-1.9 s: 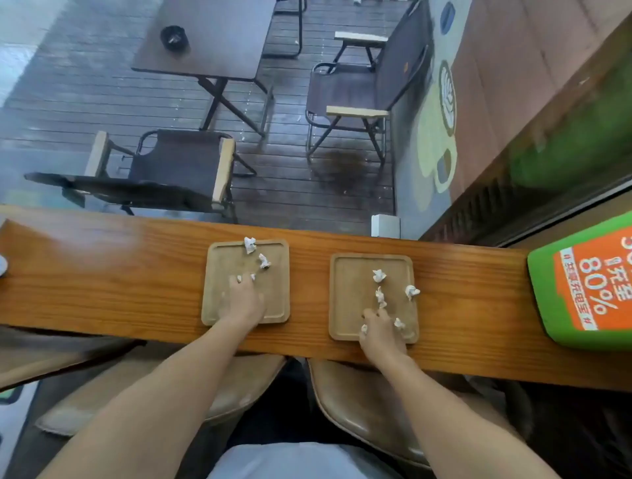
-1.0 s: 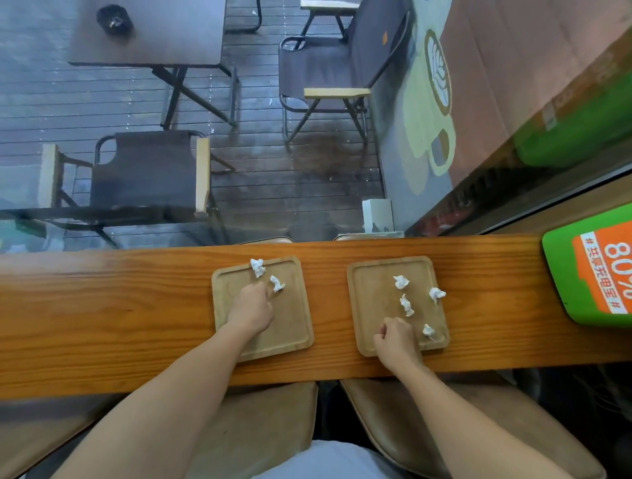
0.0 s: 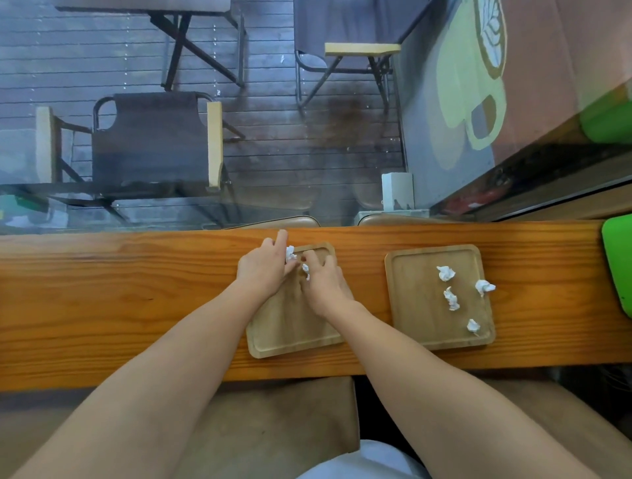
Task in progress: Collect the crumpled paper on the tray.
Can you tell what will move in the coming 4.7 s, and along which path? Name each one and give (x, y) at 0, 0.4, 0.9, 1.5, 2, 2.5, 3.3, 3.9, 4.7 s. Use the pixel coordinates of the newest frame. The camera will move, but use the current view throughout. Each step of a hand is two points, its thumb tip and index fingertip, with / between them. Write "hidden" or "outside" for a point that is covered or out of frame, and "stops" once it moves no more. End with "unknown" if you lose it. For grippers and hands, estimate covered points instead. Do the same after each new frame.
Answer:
left hand: (298, 256)/(284, 239) (289, 256)/(285, 249) (306, 267)/(295, 275) (424, 319)/(406, 328) (460, 317)/(446, 305) (452, 295)/(444, 274) (437, 295)/(439, 293) (463, 278)/(446, 261) (477, 320)/(466, 334)
right hand: (303, 276)/(303, 258) (313, 272)/(311, 281) (341, 281)/(345, 292) (469, 329)/(462, 337) (492, 337)/(490, 337) (469, 322)/(473, 320) (498, 315)/(489, 326) (490, 292)/(483, 274) (536, 336)/(535, 346)

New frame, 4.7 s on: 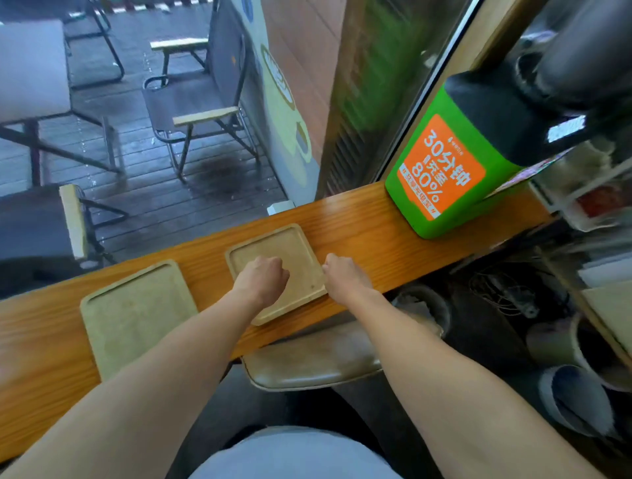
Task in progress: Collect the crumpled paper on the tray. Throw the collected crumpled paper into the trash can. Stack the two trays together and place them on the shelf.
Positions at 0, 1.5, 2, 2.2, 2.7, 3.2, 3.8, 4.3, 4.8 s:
left hand: (281, 268)/(277, 282) outside (473, 334)/(466, 337) (452, 322)/(448, 324) (413, 323)/(412, 310) (439, 328)/(439, 316) (474, 430)/(466, 414) (297, 346)/(289, 334) (244, 309)/(239, 313)
right hand: (328, 264)/(331, 272) outside (508, 362)/(507, 358) (473, 337)/(470, 332) (429, 329)/(429, 316) (465, 336)/(466, 327) (506, 433)/(502, 416) (373, 323)/(375, 311) (312, 276)/(317, 271)

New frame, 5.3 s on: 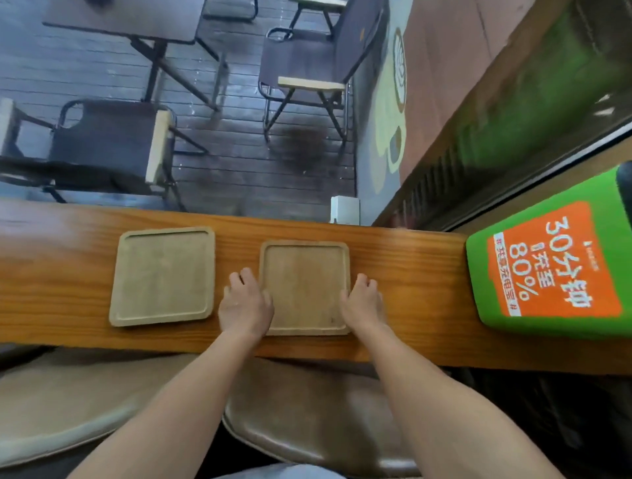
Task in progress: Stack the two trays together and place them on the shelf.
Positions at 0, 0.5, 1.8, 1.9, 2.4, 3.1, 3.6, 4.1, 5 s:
square wooden tray: (305, 287) (294, 290) (163, 273) (164, 272) (164, 272) (161, 289) (168, 270) outside outside
square wooden tray: (164, 276) (164, 276) hidden hidden hidden (160, 296) (167, 277) outside hidden
left hand: (264, 290)/(252, 280) (254, 267)/(245, 283) (111, 267)/(112, 278) (114, 266)/(112, 279) (115, 272)/(113, 276) (110, 280)/(115, 292) (110, 243)/(132, 257) outside/(338, 446) outside
right hand: (344, 286)/(357, 277) (323, 279)/(351, 286) (189, 256)/(211, 262) (191, 257)/(213, 261) (190, 265)/(216, 262) (184, 278)/(204, 288) (203, 267)/(231, 276) outside outside

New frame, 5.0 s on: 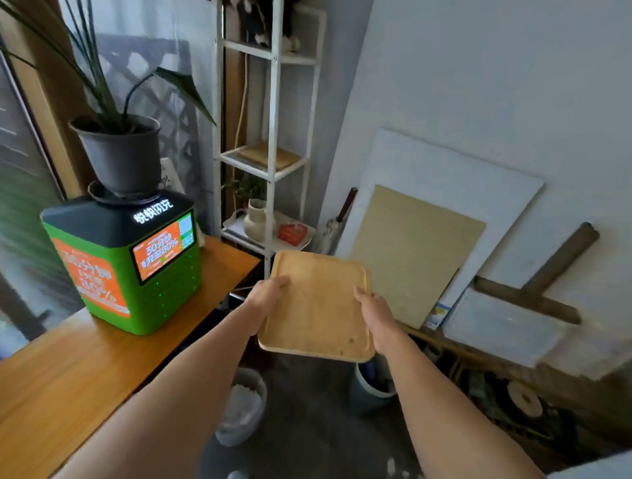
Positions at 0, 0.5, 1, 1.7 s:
square wooden tray: (317, 305) (314, 210) (315, 156) (277, 153)
left hand: (288, 274)/(284, 285) (291, 179)/(284, 196) (290, 142)/(285, 154) (265, 150)/(259, 152)
right hand: (355, 285)/(361, 296) (343, 193)/(347, 208) (325, 140)/(326, 152) (279, 140)/(280, 149)

